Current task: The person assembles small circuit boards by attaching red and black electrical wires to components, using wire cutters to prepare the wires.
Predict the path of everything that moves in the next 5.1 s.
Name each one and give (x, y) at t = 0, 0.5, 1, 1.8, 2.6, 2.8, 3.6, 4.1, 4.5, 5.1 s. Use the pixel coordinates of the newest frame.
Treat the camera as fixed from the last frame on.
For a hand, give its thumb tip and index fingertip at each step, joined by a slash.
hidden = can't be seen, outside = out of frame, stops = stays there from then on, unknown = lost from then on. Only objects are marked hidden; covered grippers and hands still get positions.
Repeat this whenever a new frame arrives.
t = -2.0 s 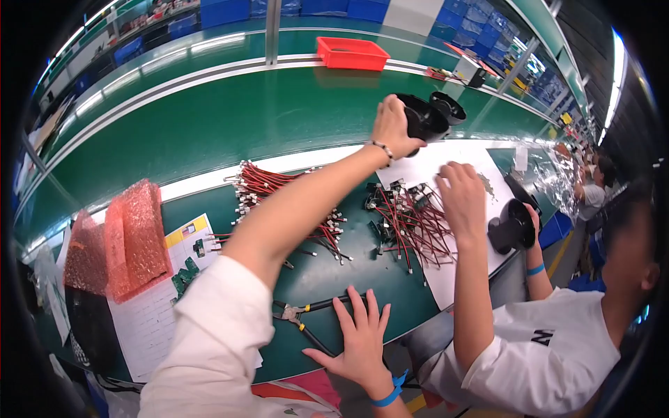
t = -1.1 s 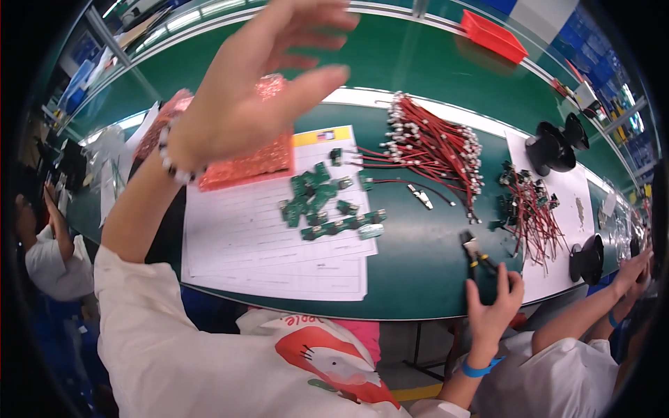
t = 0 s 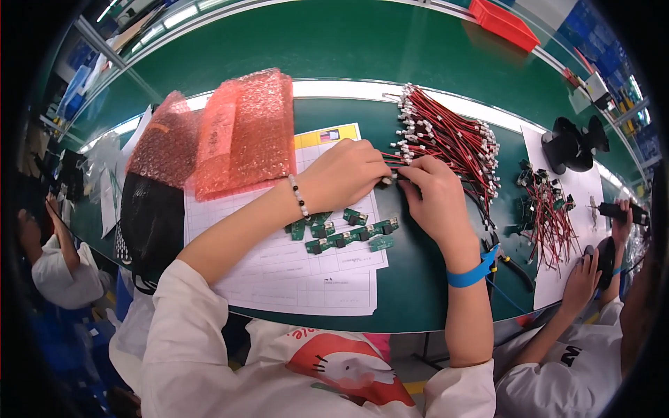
small green circuit board: (385, 181) (393, 168) (393, 174) (404, 178) hidden hidden hidden hidden hidden hidden
red and black wire: (406, 176) (405, 152) (402, 228) (403, 233) hidden hidden hidden hidden hidden hidden
red and black wire: hidden hidden hidden hidden hidden hidden (392, 169) (410, 162) (426, 191) (401, 241)
left hand: (375, 185)/(383, 175) (385, 172)/(386, 168) (384, 180)/(383, 176) (392, 188)/(393, 182) (383, 189)/(393, 149) (388, 201)/(398, 134) (366, 186)/(369, 173) (380, 170)/(381, 162) (389, 172)/(387, 164) (368, 177)/(370, 161)
right hand: (407, 181)/(406, 175) (428, 167)/(428, 164) (402, 182)/(404, 185) (408, 181)/(404, 186) (515, 218)/(517, 215) (575, 201)/(573, 192) (403, 178)/(407, 171) (423, 163)/(427, 153) (418, 173)/(416, 158) (394, 242)/(387, 256)

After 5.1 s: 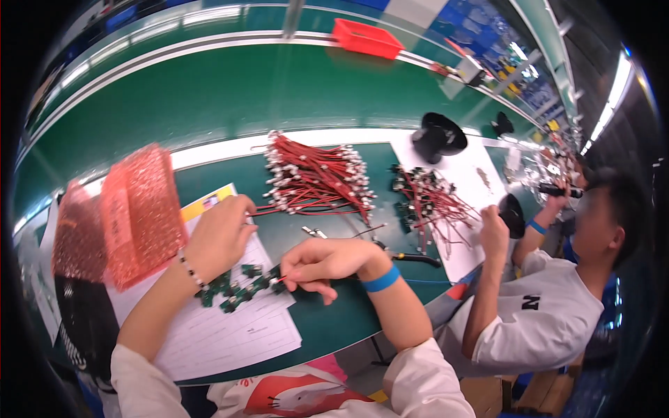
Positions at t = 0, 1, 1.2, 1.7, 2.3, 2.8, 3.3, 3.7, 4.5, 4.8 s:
small green circuit board: hidden hidden hidden (287, 211) (293, 217) (297, 220) (279, 219) (278, 228) (281, 235) (264, 229)
red and black wire: (298, 275) (343, 251) (340, 256) (318, 233) (327, 239) (328, 238) (303, 208) (306, 232) (315, 249) (293, 251)
left hand: (254, 228)/(251, 213) (279, 249)/(293, 240) (282, 253)/(290, 246) (281, 218)/(284, 220) (289, 236)/(290, 212) (286, 236)/(293, 210) (282, 244)/(284, 202) (277, 240)/(286, 206) (277, 250)/(287, 216) (266, 240)/(280, 209)
right hand: (292, 278)/(291, 291) (304, 210)/(299, 226) (299, 216)/(294, 230) (301, 210)/(299, 208) (297, 221)/(300, 226) (300, 227)/(303, 227) (319, 206)/(306, 216) (298, 232)/(299, 231) (288, 259)/(287, 253) (289, 255)/(293, 253)

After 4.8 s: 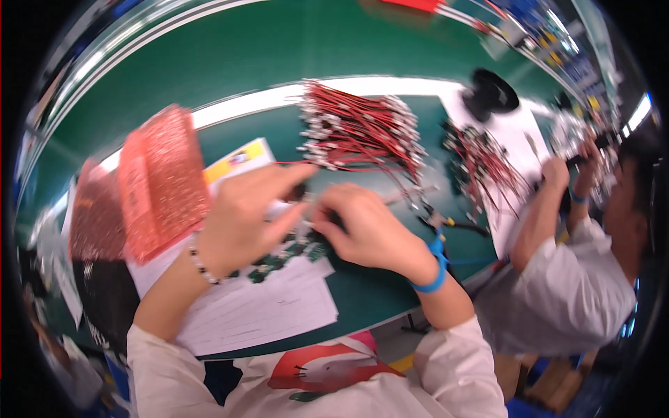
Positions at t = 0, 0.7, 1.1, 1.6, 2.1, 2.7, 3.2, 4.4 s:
strip of green circuit boards: (282, 257) (282, 257) (282, 257) (282, 257) (282, 257) (282, 257) (282, 257) (301, 258)
small green circuit board: (296, 193) (311, 188) (315, 190) (318, 191) (320, 194) hidden hidden hidden
red and black wire: (329, 217) (352, 204) (354, 204) (357, 204) (351, 203) (479, 163) hidden hidden
red and black wire: hidden hidden hidden hidden hidden hidden (355, 165) (375, 182)
left hand: (298, 206)/(315, 169) (306, 205)/(318, 170) (311, 203)/(324, 169) (315, 206)/(326, 170) (312, 208)/(320, 178) (288, 193)/(275, 107) (270, 215)/(279, 185) (323, 235)/(333, 214)
right hand: (325, 221)/(329, 219) (331, 201)/(334, 200) (332, 203)/(337, 203) (334, 205)/(340, 204) (326, 205)/(330, 206) (461, 138)/(459, 125) (374, 171)/(377, 158) (388, 154)/(381, 144)

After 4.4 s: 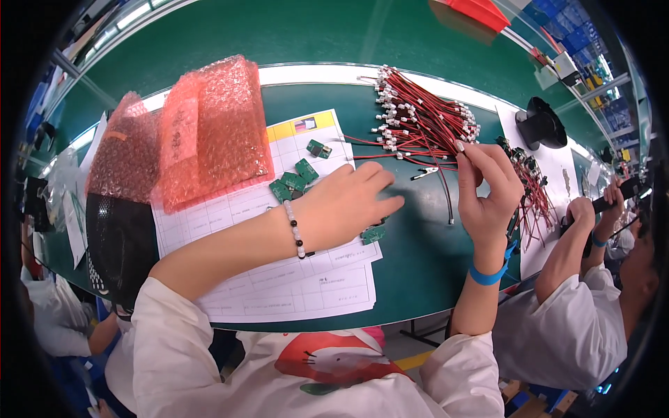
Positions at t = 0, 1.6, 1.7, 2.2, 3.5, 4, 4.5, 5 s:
strip of green circuit boards: (350, 238) (372, 187) (377, 186) (392, 195) stops
small green circuit board: hidden hidden hidden (404, 185) (394, 157) (400, 184) (397, 177) (413, 175)
red and black wire: (445, 178) (409, 223) (417, 218) (453, 217) (427, 202) (420, 214) (414, 217) (428, 224)
left hand: (377, 220)/(391, 201) (353, 162)/(353, 145) (365, 171)/(367, 145) (389, 198)/(396, 177) (378, 171)/(379, 161) (387, 192)/(389, 180) (378, 187)/(387, 173) (384, 179)/(398, 168)
right hand: (461, 155)/(460, 145) (391, 239)/(412, 228) (397, 233)/(417, 225) (445, 174)/(429, 186) (401, 192)/(396, 188) (398, 198)/(399, 208) (393, 187)/(389, 189) (410, 188)/(401, 188)

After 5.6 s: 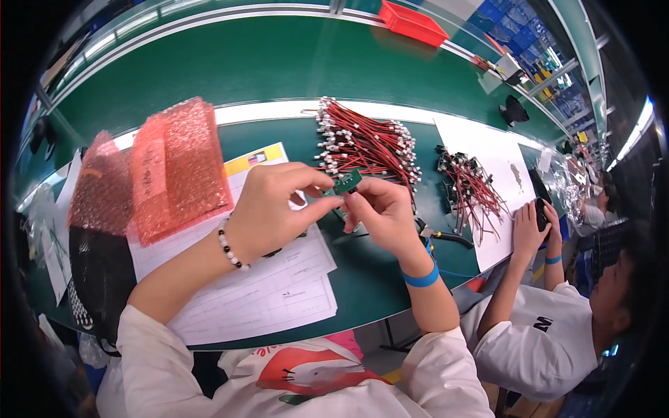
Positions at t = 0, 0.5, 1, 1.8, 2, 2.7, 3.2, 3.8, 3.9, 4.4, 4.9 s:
small green circuit board: (347, 182) (350, 188) (361, 202) (364, 210) (364, 220) (406, 210) hidden hidden hidden hidden hidden
red and black wire: (361, 214) (368, 213) (346, 259) (357, 257) (360, 263) (417, 220) hidden hidden hidden hidden hidden
red and black wire: hidden hidden hidden hidden hidden hidden hidden hidden hidden (378, 231) (364, 225)
left hand: (331, 197)/(339, 182) (336, 190)/(339, 185) (344, 202)/(350, 194) (339, 221)/(354, 205) (340, 229)/(355, 214) (334, 212)/(348, 185) (309, 199)/(308, 184) (357, 198)/(354, 168) (358, 196)/(351, 187) (272, 186)/(274, 182) (304, 236)/(307, 220)
right hand: (351, 195)/(344, 193) (352, 206)/(347, 201) (358, 212)/(362, 182) (363, 220)/(365, 192) (361, 227)/(364, 201) (407, 212)/(404, 203) (421, 177)/(421, 169) (393, 190)/(389, 185) (384, 196)/(385, 193) (347, 200)/(341, 197) (348, 222)/(345, 220)

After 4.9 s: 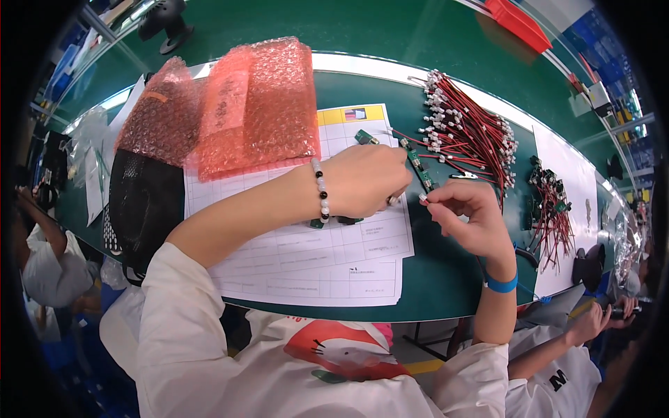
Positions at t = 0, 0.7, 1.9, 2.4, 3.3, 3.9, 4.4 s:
small green circuit board: (394, 199) (429, 186) hidden hidden hidden hidden hidden
red and black wire: (447, 214) (465, 255) hidden hidden hidden hidden hidden
red and black wire: hidden hidden (425, 144) (435, 148) (433, 142) (451, 174) (451, 185)
left hand: (379, 209)/(387, 193) (418, 198)/(426, 175) (370, 145)/(376, 130) (383, 141)/(386, 129) (401, 88)/(405, 81) (367, 134)/(372, 128) (389, 144)/(392, 130)
right hand: (432, 207)/(428, 204) (434, 188)/(432, 198) (555, 176)/(567, 153) (461, 155)/(458, 145) (473, 156)/(475, 149) (435, 169)/(434, 158) (434, 174)/(436, 171)

